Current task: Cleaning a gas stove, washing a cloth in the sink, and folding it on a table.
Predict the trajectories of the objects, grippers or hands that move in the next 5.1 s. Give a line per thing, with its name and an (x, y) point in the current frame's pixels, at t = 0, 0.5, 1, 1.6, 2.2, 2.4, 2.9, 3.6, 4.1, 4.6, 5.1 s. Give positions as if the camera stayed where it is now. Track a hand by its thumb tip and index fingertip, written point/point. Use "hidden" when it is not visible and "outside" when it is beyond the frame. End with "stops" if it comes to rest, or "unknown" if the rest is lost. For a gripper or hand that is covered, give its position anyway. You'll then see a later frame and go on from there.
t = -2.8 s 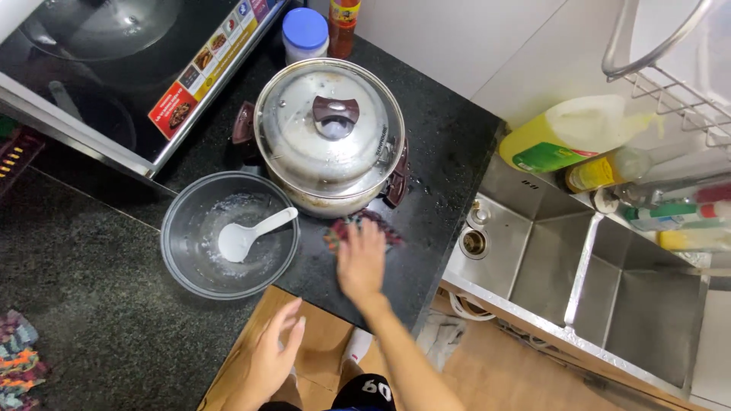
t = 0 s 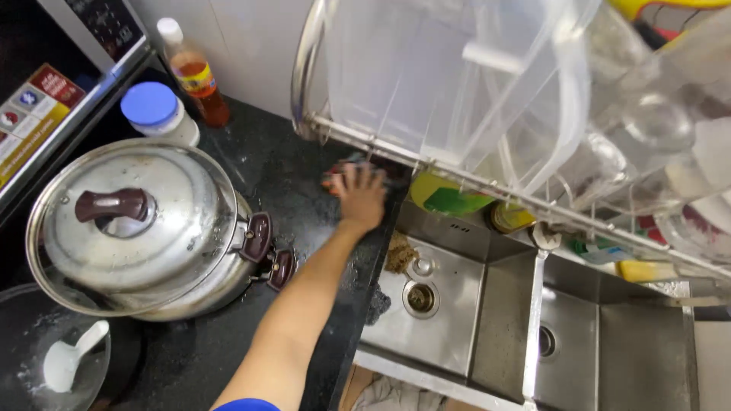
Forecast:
multicolored patterned cloth: (355, 177) (294, 187) (395, 213) (346, 163) (326, 169) (399, 174) (314, 156) (308, 186) (439, 288) (528, 408) outside
left hand: (379, 192)/(376, 172) (318, 209)/(310, 185) (402, 243)/(409, 220) (368, 183)/(363, 158) (343, 185)/(332, 167) (402, 200)/(400, 180) (338, 171)/(321, 150) (327, 199)/(308, 178) (437, 308)/(435, 289) (451, 276)/(461, 248) outside/(555, 397)

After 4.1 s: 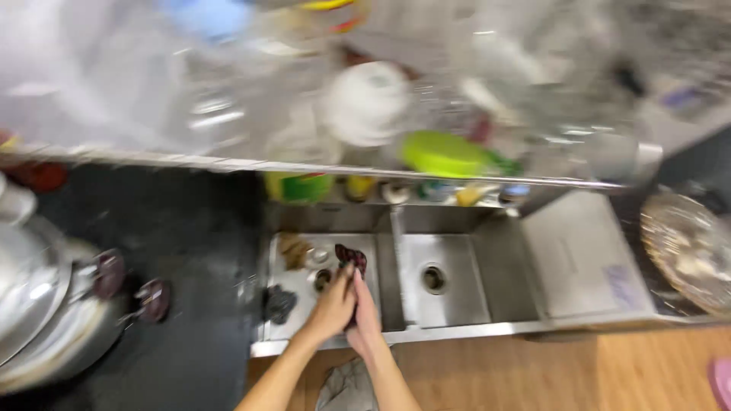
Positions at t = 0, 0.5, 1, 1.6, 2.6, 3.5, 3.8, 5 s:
multicolored patterned cloth: (351, 263) (441, 349) (457, 376) (472, 408) (453, 380) (463, 368) (435, 376) (423, 398)
left hand: (351, 280)/(350, 265) (361, 251)/(365, 226) (474, 363)/(466, 338) (458, 378)/(449, 371) (410, 387)/(404, 374) (386, 344)/(405, 357) (414, 342)/(434, 355) (426, 334)/(438, 352)
right hand: (370, 275)/(348, 267) (459, 337)/(440, 337) (465, 352)/(458, 344) (482, 374)/(477, 369) (488, 356)/(476, 359) (526, 350)/(496, 360) (459, 332)/(441, 336) (432, 340)/(427, 336)

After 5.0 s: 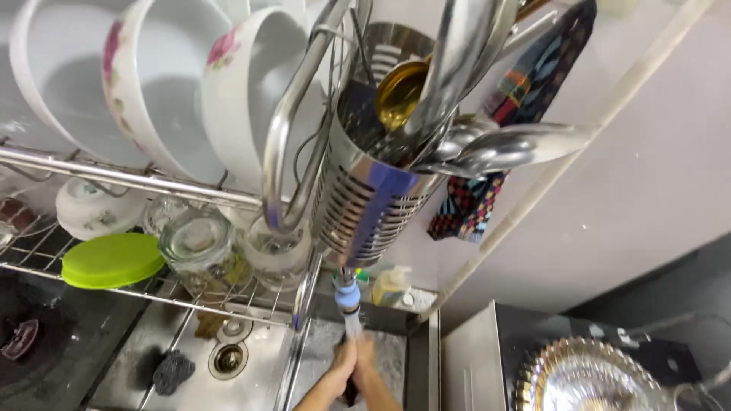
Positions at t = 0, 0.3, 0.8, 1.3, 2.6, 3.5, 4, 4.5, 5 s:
multicolored patterned cloth: (349, 386) (343, 351) (347, 338) (348, 334) (347, 309) (360, 327) (348, 320) (332, 315) (313, 300)
left hand: (344, 322)/(359, 339) (340, 322)/(342, 336) (310, 307)/(328, 320) (339, 292)/(351, 307) (328, 304)/(327, 312) (309, 242)/(309, 234) (338, 303)/(338, 298) (300, 299)/(287, 287) (325, 310)/(313, 288)
right hand: (357, 330)/(355, 329) (344, 326)/(338, 329) (370, 305)/(367, 302) (348, 303)/(346, 308) (356, 275)/(356, 271) (361, 295)/(359, 297) (340, 311)/(342, 301) (353, 323)/(363, 324) (325, 296)/(316, 305)

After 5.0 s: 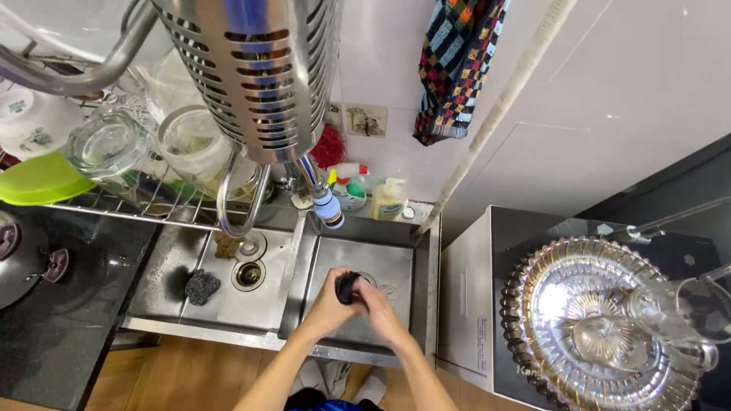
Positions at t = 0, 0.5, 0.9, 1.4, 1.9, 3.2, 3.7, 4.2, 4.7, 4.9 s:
multicolored patterned cloth: (348, 288) (347, 284) (345, 313) (377, 301) (357, 289) (357, 303) (362, 298) (352, 293) (369, 295) (369, 300)
left hand: (361, 301)/(350, 274) (361, 277)/(340, 263) (353, 259)/(352, 253) (341, 301)/(366, 280) (356, 290)/(352, 283) (357, 314)/(357, 309) (362, 301)/(362, 287) (366, 302)/(364, 301) (362, 296)/(366, 280) (368, 293)/(372, 282)
right hand: (361, 286)/(352, 293) (345, 308)/(349, 291) (345, 299)/(332, 307) (359, 305)/(361, 305) (342, 309)/(364, 272) (360, 308)/(364, 296) (358, 317)/(367, 308) (364, 290)/(361, 274) (362, 302)/(375, 290) (372, 310)/(372, 303)

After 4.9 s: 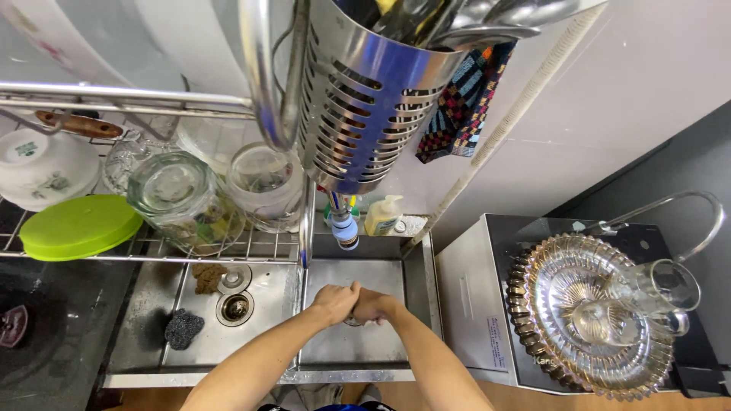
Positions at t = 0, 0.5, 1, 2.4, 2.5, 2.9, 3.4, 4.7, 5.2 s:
multicolored patterned cloth: (352, 308) (372, 332) (408, 304) outside outside hidden hidden outside outside
left hand: (349, 302)/(349, 289) (344, 316)/(339, 302) (373, 272)/(374, 269) outside outside unknown
right hand: (359, 317)/(356, 311) (378, 292)/(371, 309) (408, 304)/(416, 309) outside outside unknown

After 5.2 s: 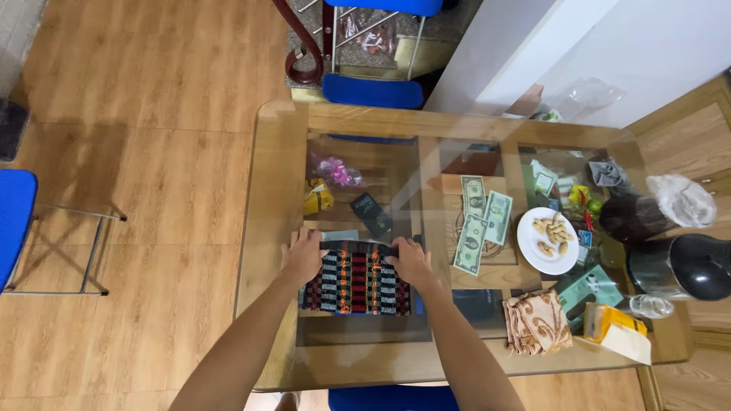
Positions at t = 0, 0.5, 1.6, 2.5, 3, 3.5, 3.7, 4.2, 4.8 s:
multicolored patterned cloth: (356, 277) (353, 237) (323, 163) (339, 162) (337, 247) (359, 199) (301, 216) (395, 233) (311, 240)
left hand: (325, 252)/(318, 234) (308, 253)/(318, 251) (315, 165)/(311, 141) (336, 157)/(328, 137) (335, 245)/(325, 220) (354, 196)/(352, 173) (296, 213)/(287, 187) (391, 228)/(389, 205) (306, 234)/(294, 209)
right hand: (389, 258)/(398, 238) (397, 272)/(397, 260) (322, 161)/(329, 140) (339, 156)/(347, 135) (338, 244)/(342, 219) (359, 191)/(377, 167) (302, 210)/(310, 182) (397, 229)/(406, 208) (319, 236)/(320, 209)

